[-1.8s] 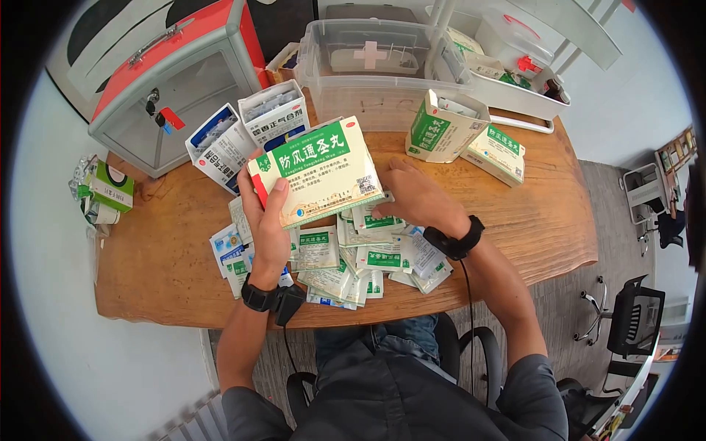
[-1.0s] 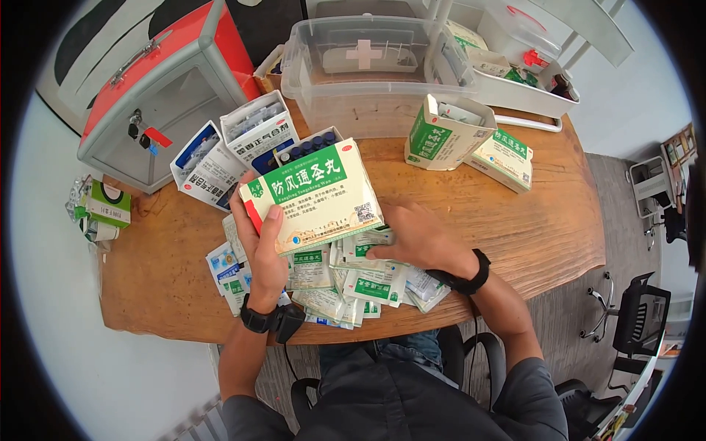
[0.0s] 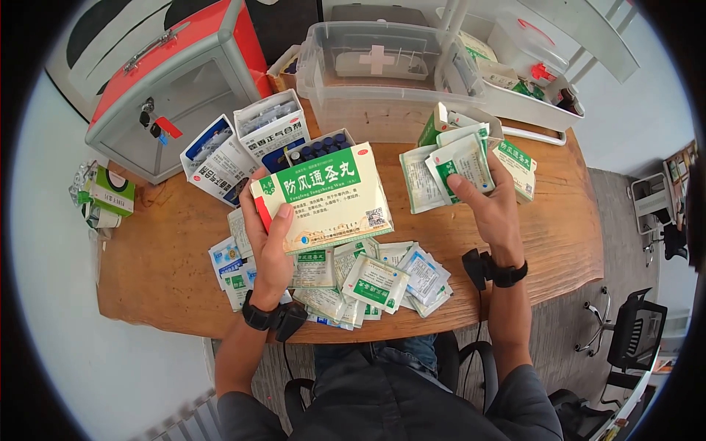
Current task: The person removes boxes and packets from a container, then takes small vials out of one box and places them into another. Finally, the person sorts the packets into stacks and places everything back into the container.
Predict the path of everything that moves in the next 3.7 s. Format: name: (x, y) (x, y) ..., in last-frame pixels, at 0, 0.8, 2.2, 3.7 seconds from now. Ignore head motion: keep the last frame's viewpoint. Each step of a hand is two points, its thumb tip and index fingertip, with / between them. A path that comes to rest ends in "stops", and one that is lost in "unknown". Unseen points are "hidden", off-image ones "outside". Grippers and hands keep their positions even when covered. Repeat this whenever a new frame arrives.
green and cream medicine box: (322, 198) (351, 222) (355, 225) (323, 199)
bunch of green and white packets: (447, 171) (426, 215) hidden hidden
left hand: (282, 205)/(264, 169) (318, 216)/(298, 174) (332, 228)/(307, 190) (281, 210)/(258, 182)
right hand: (450, 177)/(454, 150) (410, 232)/(409, 210) (410, 219)/(398, 207) (388, 288)/(381, 235)

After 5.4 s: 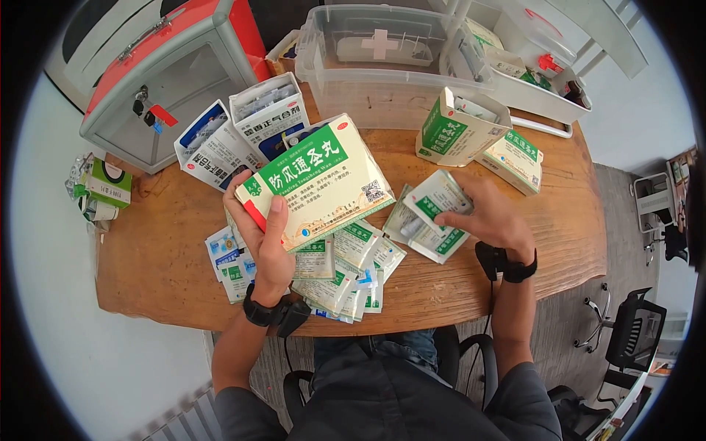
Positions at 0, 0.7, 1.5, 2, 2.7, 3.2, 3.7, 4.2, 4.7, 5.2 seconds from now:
green and cream medicine box: hidden (317, 187) (335, 200) (340, 206) (352, 213) (367, 224) (374, 226) (378, 225) (372, 222) (344, 202)
bunch of green and white packets: (435, 209) (457, 218) (455, 252) (458, 247) (434, 192) (439, 210) hidden hidden hidden hidden
stack of green and white packets: (403, 222) (415, 234) stops
right hand: (440, 219)/(442, 182) (464, 219)/(468, 200) (469, 263)/(466, 241) (463, 250)/(461, 218) (428, 202)/(423, 177) (425, 228)/(423, 206) (427, 229)/(412, 199) (430, 215)/(414, 198) (426, 212)/(415, 207) (436, 204)/(438, 191)

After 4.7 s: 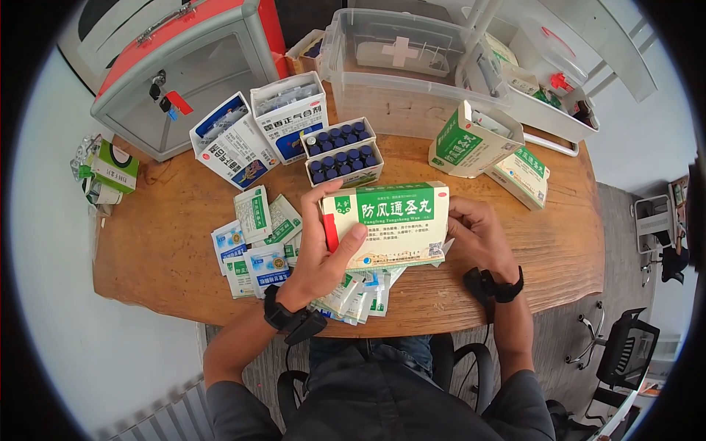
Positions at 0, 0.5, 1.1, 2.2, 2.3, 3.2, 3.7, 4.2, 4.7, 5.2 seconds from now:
green and cream medicine box: (386, 226) (361, 205) (358, 199) (325, 179) (324, 179) (348, 195) (363, 207) (369, 214) (374, 227) (374, 218)
stack of green and white packets: (435, 240) (435, 240) (459, 212) (381, 246) (372, 247) (454, 207) (495, 190) (463, 211) (456, 227) (457, 204)
left hand: (363, 229)/(340, 182) (330, 212)/(305, 174) (318, 207)/(298, 171) (282, 192)/(262, 166) (279, 192)/(260, 166) (309, 199)/(292, 165) (329, 209)/(307, 171) (337, 212)/(318, 173) (344, 218)/(327, 177) (346, 218)/(326, 178)
right hand: (437, 220)/(426, 214) (446, 213)/(449, 201) (452, 221)/(455, 197) (378, 247)/(380, 219) (371, 248)/(377, 216) (445, 210)/(442, 185) (473, 187)/(477, 164) (436, 215)/(434, 189) (430, 233)/(424, 206) (432, 207)/(428, 182)

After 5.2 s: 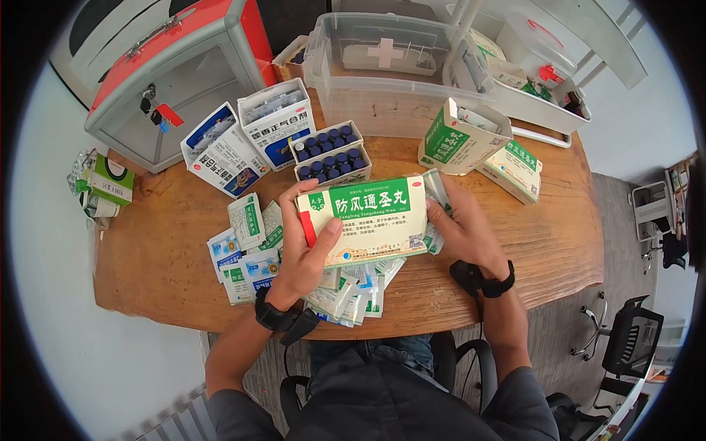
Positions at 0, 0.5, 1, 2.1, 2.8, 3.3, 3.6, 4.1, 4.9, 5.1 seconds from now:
stack of green and white packets: (437, 202) (430, 189) (434, 199) (439, 191) (435, 192) (434, 186) (434, 183) (433, 193) (431, 208) hidden
right hand: (421, 206)/(417, 182) (412, 211)/(404, 181) (419, 214)/(407, 196) (433, 199)/(431, 189) (425, 206)/(412, 194) (410, 210)/(402, 199) (422, 200)/(419, 193) (412, 219)/(405, 217) (422, 207)/(407, 207) (422, 219)/(403, 217)

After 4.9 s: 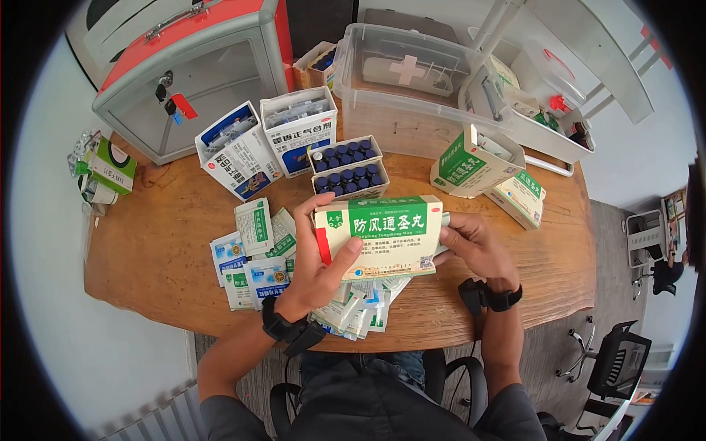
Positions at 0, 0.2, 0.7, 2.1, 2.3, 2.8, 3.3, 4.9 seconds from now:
green and cream medicine box: (383, 244) (384, 244) (387, 244) (359, 222) (342, 205) (353, 213) (357, 216) (355, 220)
bunch of blue and green packets: hidden hidden (385, 289) (385, 289) (385, 289) (389, 276) (399, 276) (408, 254)
right hand: (436, 228)/(420, 226) (435, 240)/(415, 236) (420, 242)/(409, 228) (439, 213)/(426, 211) (436, 212)/(433, 210) (389, 294)/(399, 257) (389, 279)/(403, 242) (412, 247)/(426, 213)

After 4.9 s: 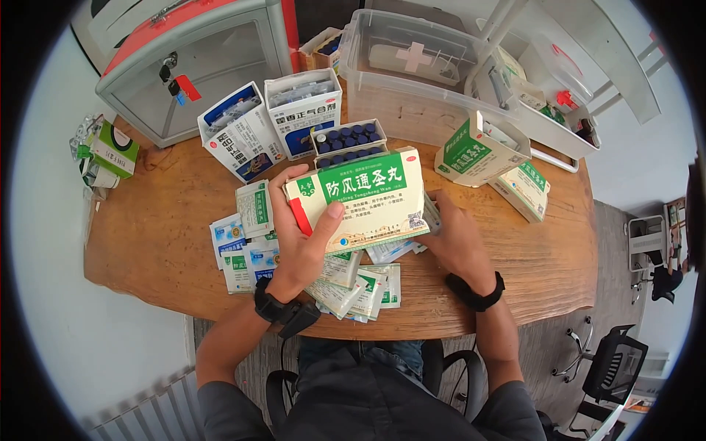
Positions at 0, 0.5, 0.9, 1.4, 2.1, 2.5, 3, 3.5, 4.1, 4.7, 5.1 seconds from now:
green and cream medicine box: (357, 202) (354, 199) (357, 202) (359, 206) (367, 212) (375, 219) (379, 226) (384, 229) (386, 233) (383, 226) (381, 223)
bunch of blue and green packets: (410, 237) (455, 189) (469, 175) (470, 176) (449, 194) (451, 198) (445, 219) hidden hidden hidden hidden
left hand: (336, 204)/(307, 164) (330, 201)/(301, 163) (337, 201)/(306, 165) (341, 206)/(311, 168) (350, 211)/(322, 171) (358, 222)/(330, 174) (364, 228)/(336, 178) (370, 232)/(344, 179) (372, 237)/(344, 178) (369, 230)/(335, 170) (368, 228)/(336, 171)
right hand: (414, 233)/(429, 199) (458, 195)/(459, 177) (483, 178)/(484, 159) (481, 180)/(483, 161) (434, 208)/(434, 184) (428, 220)/(423, 205) (424, 231)/(415, 218) (428, 244)/(412, 224) (428, 252)/(413, 242) (424, 234)/(412, 208) (432, 236)/(417, 200)

